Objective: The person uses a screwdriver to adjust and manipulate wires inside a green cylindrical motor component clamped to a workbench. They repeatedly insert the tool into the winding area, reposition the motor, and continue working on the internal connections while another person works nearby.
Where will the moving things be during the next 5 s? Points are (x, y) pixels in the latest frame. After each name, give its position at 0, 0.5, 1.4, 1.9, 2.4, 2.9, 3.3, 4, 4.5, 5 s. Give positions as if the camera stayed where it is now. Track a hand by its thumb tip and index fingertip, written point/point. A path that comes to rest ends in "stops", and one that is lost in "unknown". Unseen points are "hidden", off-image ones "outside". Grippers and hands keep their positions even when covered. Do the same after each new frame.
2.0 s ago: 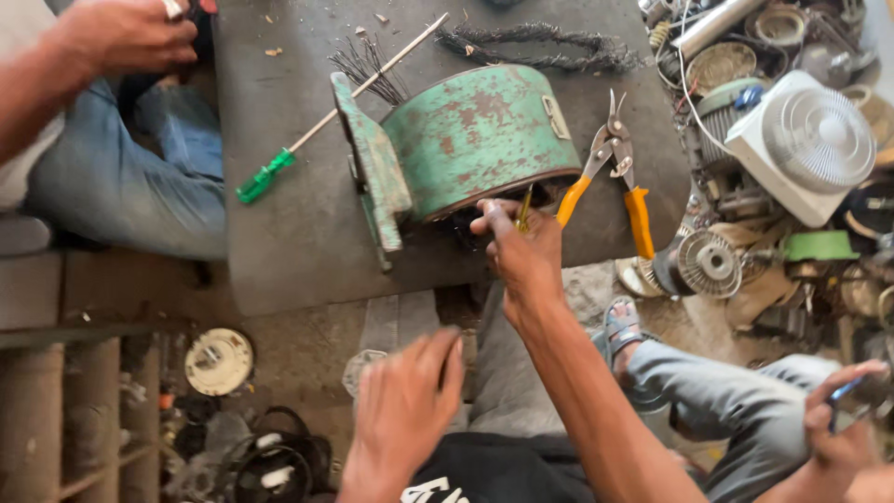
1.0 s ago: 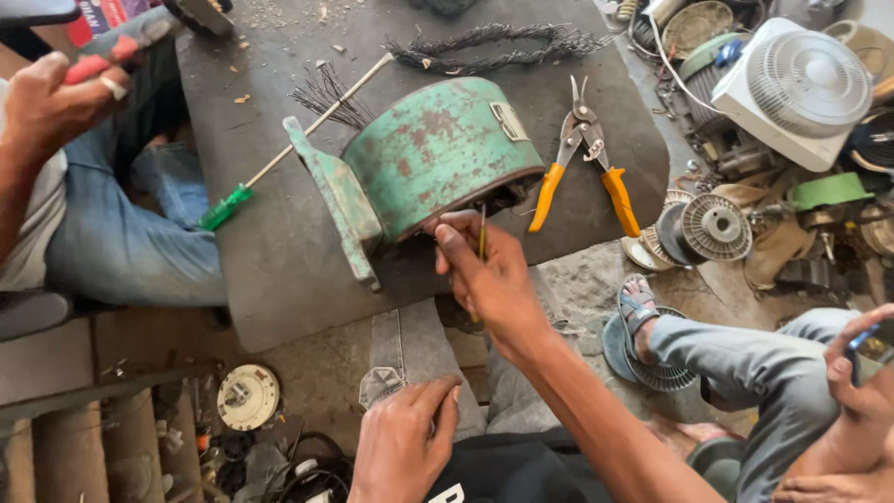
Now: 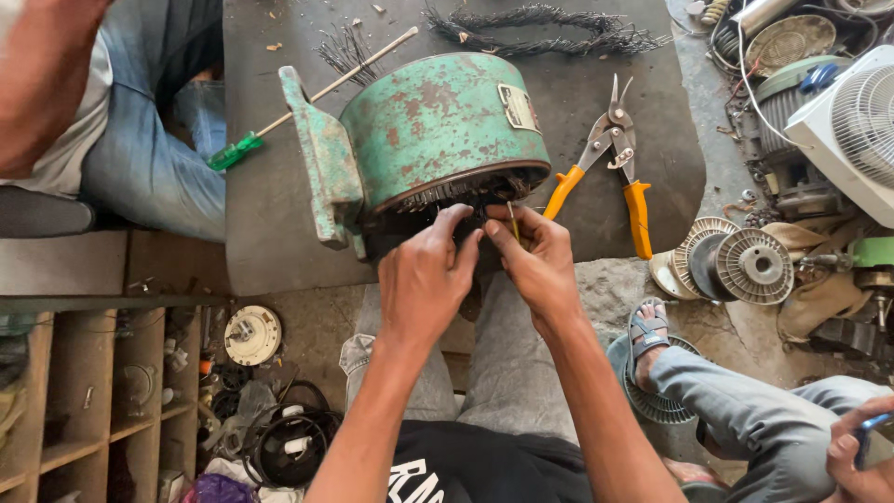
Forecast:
small yellow screwdriver: (515, 231) (533, 244) (506, 239) (494, 237) (497, 241) (501, 246) stops
left hand: (477, 236)/(466, 208) (471, 219)/(469, 205) (467, 225)/(469, 222) (466, 225)/(467, 219) (465, 231)/(464, 223) (467, 245)/(463, 234) (477, 254)/(465, 230) (460, 257)/(475, 228) stops
right hand: (490, 227)/(488, 215) (500, 233)/(502, 220) (491, 228)/(493, 215) (484, 232)/(488, 224) (477, 250)/(482, 247) (487, 237)/(491, 223) (489, 234)/(491, 220) (492, 231)/(496, 217) (488, 232)/(491, 219) (488, 236)/(492, 226)

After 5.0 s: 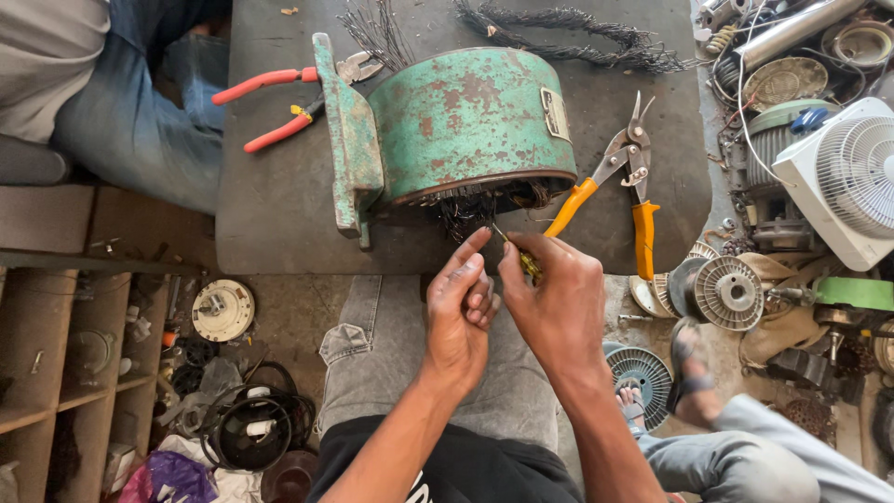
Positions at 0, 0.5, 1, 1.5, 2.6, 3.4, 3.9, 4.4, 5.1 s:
small yellow screwdriver: (522, 257) (520, 257) (520, 256) (520, 257) (516, 259) (532, 250) (527, 244) (528, 255) (578, 341)
left hand: (476, 261)/(490, 235) (484, 250)/(488, 238) (482, 236)/(491, 234) (482, 236)/(489, 236) (477, 244)/(483, 234) (504, 249)/(487, 202) (494, 277)/(488, 242) (495, 239)/(478, 205) (473, 178)/(498, 199)
right hand: (508, 245)/(512, 234) (506, 246)/(509, 233) (505, 246)/(509, 234) (506, 246)/(509, 233) (498, 239)/(499, 225) (517, 236)/(519, 220) (512, 226)/(514, 211) (507, 234)/(506, 215) (556, 321)/(558, 301)

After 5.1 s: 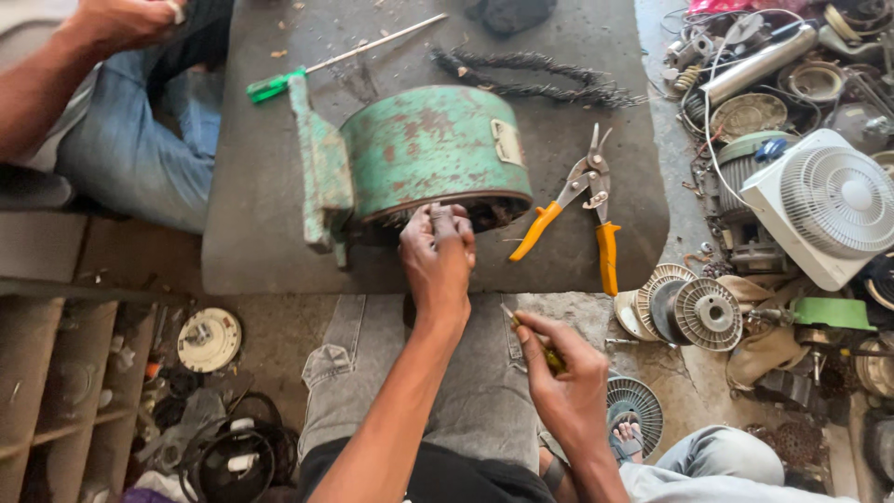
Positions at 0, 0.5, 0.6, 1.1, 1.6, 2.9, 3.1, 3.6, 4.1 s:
small yellow screwdriver: (542, 349) (514, 345) (507, 340) (512, 370) (512, 364) hidden hidden (514, 264) (504, 264)
left hand: (439, 203)/(464, 222) (432, 209)/(453, 221) (434, 213)/(455, 216) (425, 194)/(422, 201) (422, 173)/(424, 166) (457, 247)/(478, 253) (466, 254)/(466, 234) (461, 243)/(463, 231) (454, 239)/(464, 225)
right hand: (521, 332)/(522, 313) (494, 333)/(491, 317) (491, 332)/(487, 316) (496, 362)/(493, 349) (497, 360)/(492, 348) (595, 375)/(563, 362) (593, 385)/(561, 371) (502, 251)/(499, 230) (489, 253)/(492, 238)

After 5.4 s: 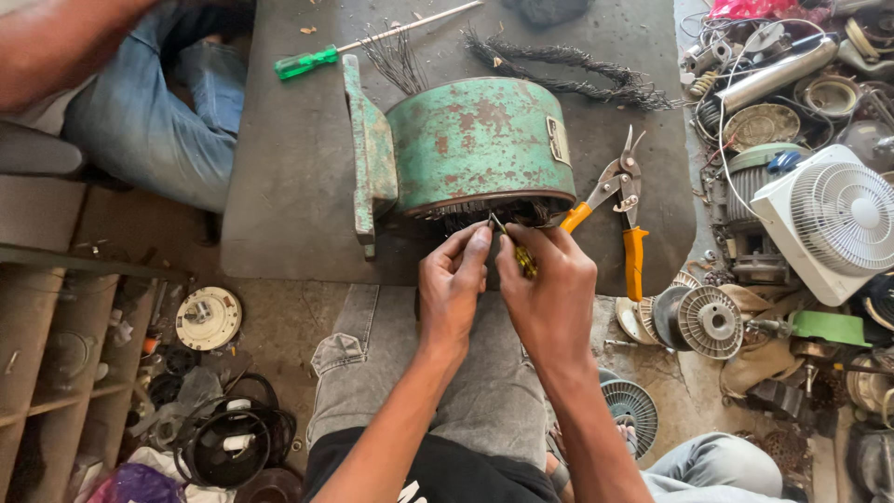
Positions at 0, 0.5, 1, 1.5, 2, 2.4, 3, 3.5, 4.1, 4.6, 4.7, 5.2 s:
small yellow screwdriver: (518, 251) (501, 232) (497, 227) (519, 248) (542, 271) (539, 245) (552, 263) (537, 258) (535, 257) (519, 263) (519, 258) (521, 267)
left hand: (485, 238)/(493, 227) (491, 233)/(491, 224) (491, 234)/(489, 226) (494, 239)/(493, 224) (490, 242)/(489, 230) (494, 256)/(495, 232) (489, 260)/(501, 251) (496, 240)/(516, 241) (500, 240)/(519, 250) (501, 240)/(514, 234) stops
right hand: (508, 239)/(512, 222) (500, 234)/(504, 225) (495, 232)/(504, 249) (495, 298)/(494, 282) (526, 264)/(542, 245) (528, 246)/(535, 231) (548, 257)/(557, 243) (522, 251)/(536, 237) (517, 255)/(532, 240) (507, 265)/(512, 251) (512, 266)/(517, 252) (510, 271)/(516, 253)

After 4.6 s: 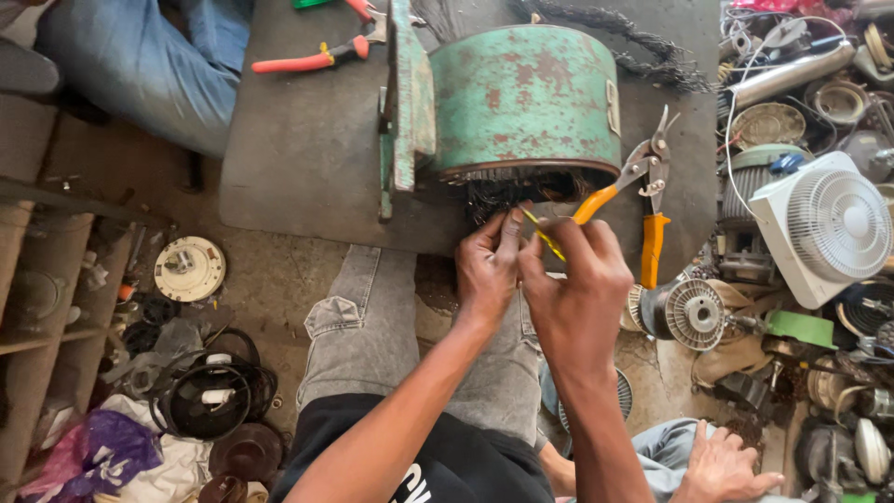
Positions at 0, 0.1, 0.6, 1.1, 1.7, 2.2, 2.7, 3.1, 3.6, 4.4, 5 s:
small yellow screwdriver: (548, 239) (547, 234) (547, 243) (527, 232) (538, 239) (544, 234) (530, 233) (520, 228) (535, 232) (552, 245) (559, 244)
left hand: (519, 213)/(531, 208) (518, 214)/(532, 213) (518, 211)/(532, 210) (511, 212)/(529, 213) (514, 216)/(527, 213) (509, 213)/(524, 216) (508, 216)/(521, 207) (504, 215)/(517, 232) (508, 214)/(521, 211) (480, 257)/(489, 246) (460, 285)/(467, 274)
right hand: (533, 239)/(542, 224) (537, 241)/(547, 226) (533, 246)/(544, 227) (515, 240)/(528, 225) (525, 235)/(538, 225) (532, 228)/(546, 222) (515, 233)/(529, 231) (506, 222)/(517, 225) (521, 222)/(534, 219) (549, 229)/(542, 225) (556, 227)/(549, 222)

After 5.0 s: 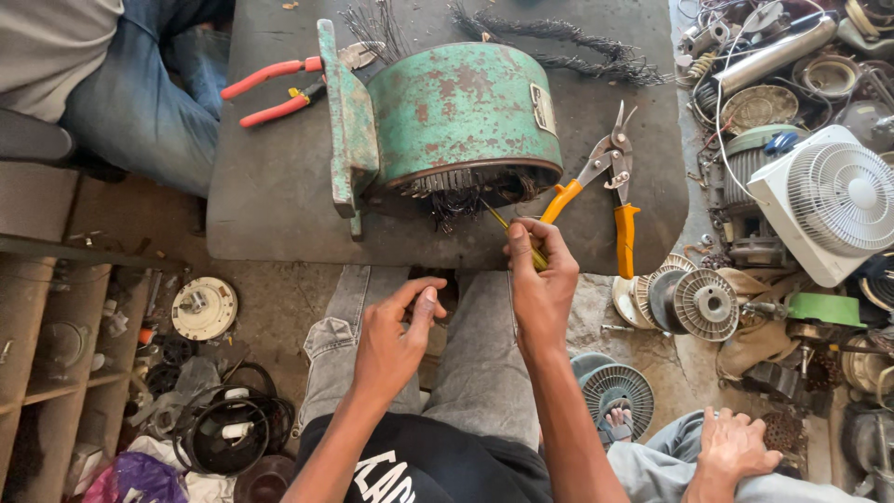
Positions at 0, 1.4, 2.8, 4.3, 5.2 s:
small yellow screwdriver: (522, 243) (535, 267) hidden (485, 226) (515, 260)
left hand: (435, 292)/(443, 282) (459, 204)/(452, 200) (445, 173)/(445, 165) (464, 224)/(463, 201) (472, 202)/(463, 200)
right hand: (515, 227)/(512, 224) (542, 262)/(534, 253) (462, 172)/(446, 170) (492, 223)/(484, 220) (525, 264)/(511, 259)

